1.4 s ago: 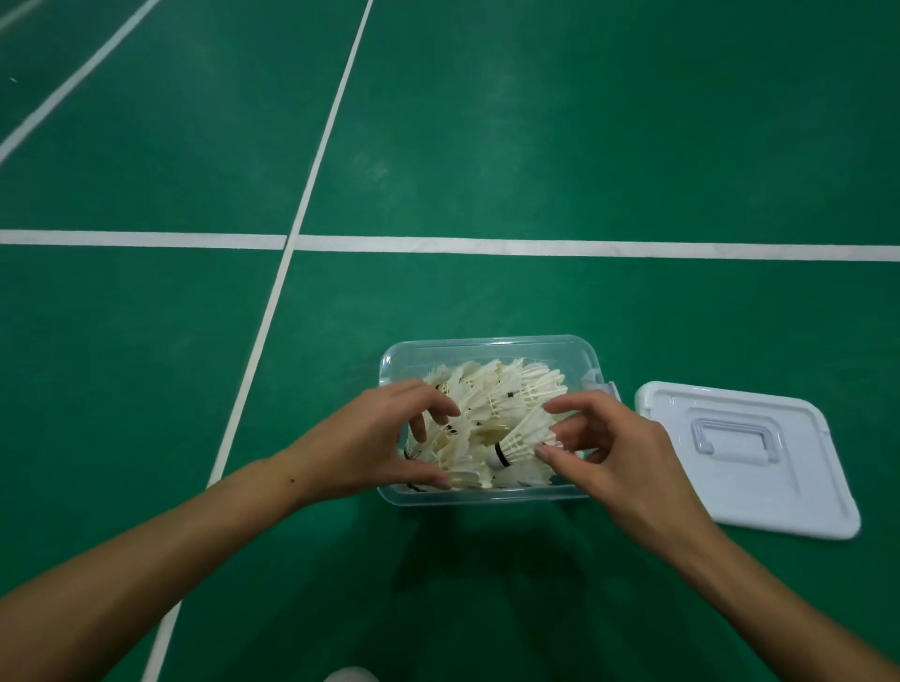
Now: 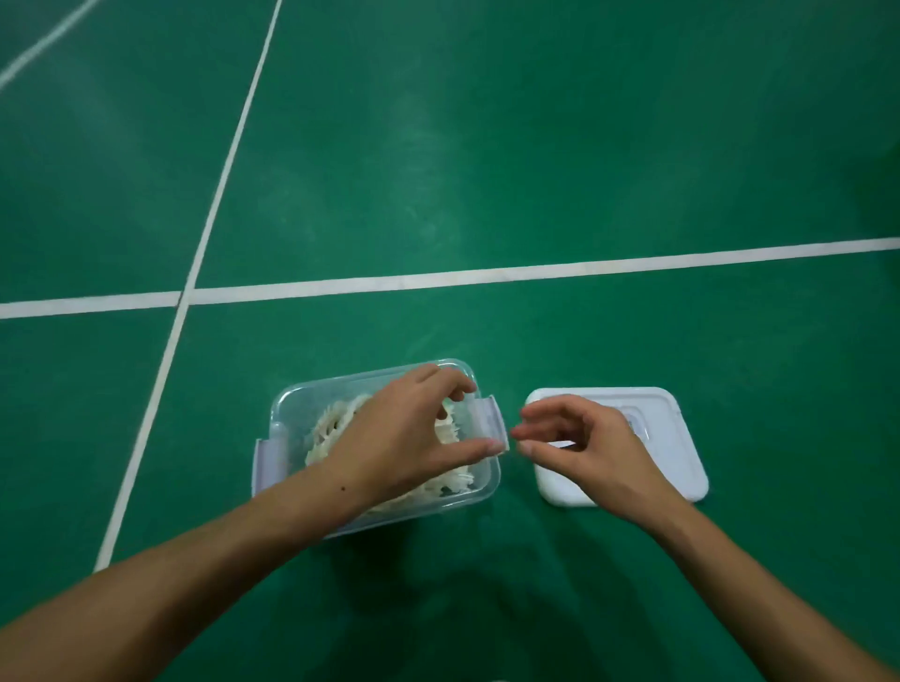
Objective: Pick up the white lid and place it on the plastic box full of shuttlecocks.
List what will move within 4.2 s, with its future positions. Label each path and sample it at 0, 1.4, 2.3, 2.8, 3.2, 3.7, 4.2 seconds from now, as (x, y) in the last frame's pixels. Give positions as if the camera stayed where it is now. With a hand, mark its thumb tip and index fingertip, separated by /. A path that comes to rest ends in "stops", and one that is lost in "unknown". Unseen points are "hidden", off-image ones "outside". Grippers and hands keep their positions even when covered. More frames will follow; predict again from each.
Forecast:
white plastic lid with handle: (619, 444) (531, 316) (364, 451) (381, 445) stops
left hand: (503, 448)/(477, 392) (447, 323)/(421, 271) (269, 480)/(248, 438) (295, 472)/(271, 438) (300, 471)/(271, 478) (302, 476)/(289, 465) (282, 463)/(291, 483)
right hand: (524, 452)/(526, 422) (640, 338)/(650, 297) (473, 425)/(476, 397) (480, 428)/(478, 403) (474, 421)/(514, 411) (475, 427)/(490, 422) (482, 425)/(491, 446)

